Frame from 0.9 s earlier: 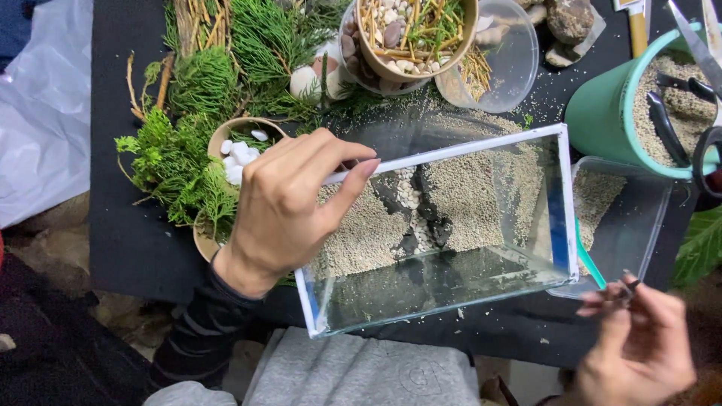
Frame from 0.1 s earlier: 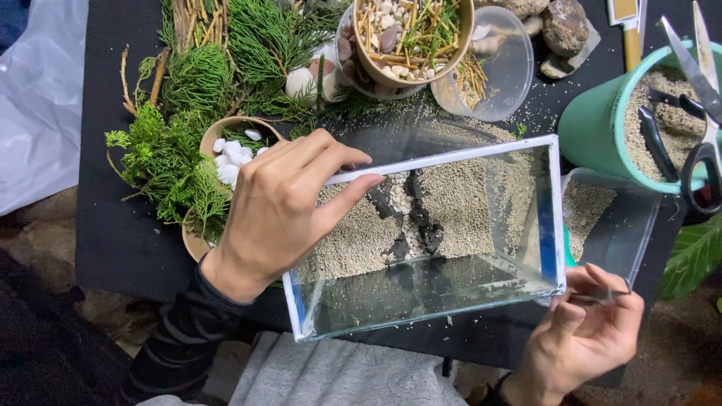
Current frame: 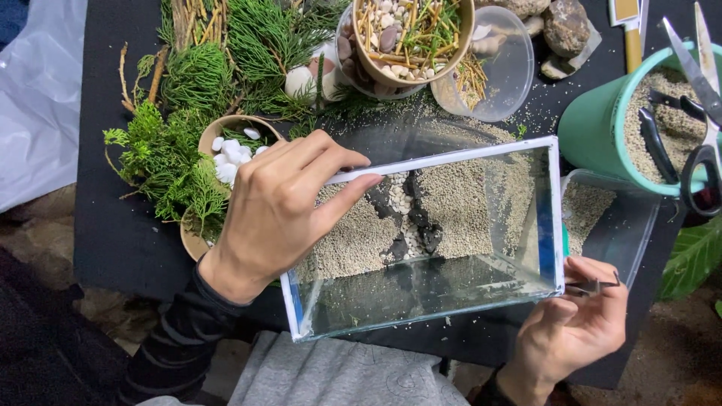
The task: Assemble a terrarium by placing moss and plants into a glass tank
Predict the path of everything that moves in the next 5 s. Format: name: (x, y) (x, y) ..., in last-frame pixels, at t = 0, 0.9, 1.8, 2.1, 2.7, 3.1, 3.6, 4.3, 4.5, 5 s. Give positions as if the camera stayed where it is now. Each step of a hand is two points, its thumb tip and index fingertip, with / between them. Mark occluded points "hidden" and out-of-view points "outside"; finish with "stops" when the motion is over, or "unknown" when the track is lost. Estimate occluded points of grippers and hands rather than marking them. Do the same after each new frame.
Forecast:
glass tank with gravel: (423, 237) (423, 244) (429, 242) (420, 242) (398, 262) (391, 271) (404, 275) (405, 279) (402, 275) (432, 261)
metal tweezers: (591, 286) (580, 257) (541, 138) (559, 198) (532, 338) (501, 362) (401, 137) (413, 147) (456, 147) (549, 176)
left hand: (377, 179)/(361, 164) (323, 188)/(317, 170) (308, 176)/(318, 167) (334, 147)/(341, 130) (340, 197)/(313, 141) (339, 185)/(311, 145) (344, 199)/(307, 141) (377, 245)/(311, 155) (385, 258)/(317, 169) (372, 272)/(301, 259)
right hand: (563, 304)/(572, 264) (549, 269)/(565, 227) (499, 155)/(537, 130) (518, 196)/(556, 194) (506, 309)/(526, 331) (480, 338)/(500, 355) (371, 170)/(405, 112) (376, 148)/(450, 143) (432, 144)/(495, 160) (528, 156)/(573, 197)

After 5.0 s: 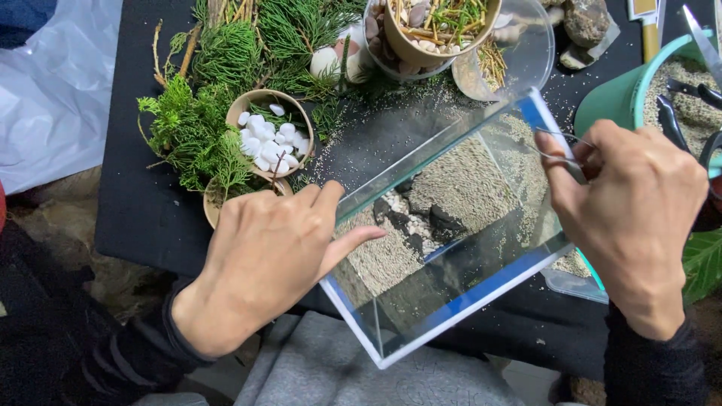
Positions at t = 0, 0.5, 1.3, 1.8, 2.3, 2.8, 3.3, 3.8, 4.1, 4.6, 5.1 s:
glass tank with gravel: (446, 226) (459, 216) (456, 196) (461, 197) (457, 191) stops
metal tweezers: (562, 152) (594, 193) (584, 237) (593, 232) (562, 211) (528, 189) (517, 192) (513, 191) (511, 191) (512, 191) (667, 113)
bright green foliage sprig: (174, 113) (174, 113) (174, 113) (174, 113) (174, 113) (174, 113) (184, 75) (212, 49) (216, 41) (230, 51) hidden
left hand: (386, 235)/(317, 219) (363, 161)/(327, 161) (389, 108)/(362, 99) (377, 109)/(357, 85) (197, 82)/(174, 46) (191, 142)/(160, 112) (173, 77)/(146, 69) (189, 30)/outside (215, 43)/outside (217, 89)/(196, 76) (276, 49)/(258, 12)
right hand: (542, 133)/(586, 173) (578, 175)/(611, 222) (574, 217)/(592, 263) (571, 209)/(608, 261) (656, 217)/(663, 182) (496, 183)/(504, 188) (498, 183)/(494, 185) (493, 183)/(491, 186) (493, 183)/(491, 189) (497, 185)/(488, 183) (595, 127)/(629, 99)

